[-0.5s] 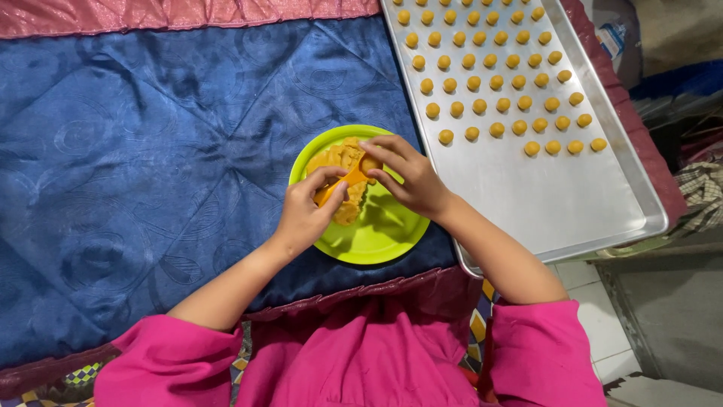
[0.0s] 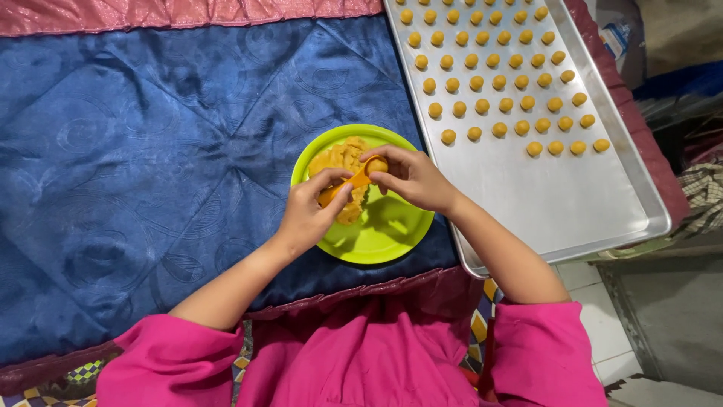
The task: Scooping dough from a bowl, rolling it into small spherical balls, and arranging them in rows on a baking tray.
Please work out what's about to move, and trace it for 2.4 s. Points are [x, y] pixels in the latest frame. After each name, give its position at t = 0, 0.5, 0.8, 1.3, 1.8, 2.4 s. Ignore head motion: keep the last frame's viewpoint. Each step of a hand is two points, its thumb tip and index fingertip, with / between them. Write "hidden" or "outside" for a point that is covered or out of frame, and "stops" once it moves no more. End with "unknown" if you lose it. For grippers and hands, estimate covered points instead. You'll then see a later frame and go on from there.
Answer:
right hand: [373, 176]/[360, 156] [403, 147]/[361, 155] [373, 171]/[363, 161] [407, 150]/[374, 145] [386, 149]/[379, 151] [370, 181]/[364, 149]

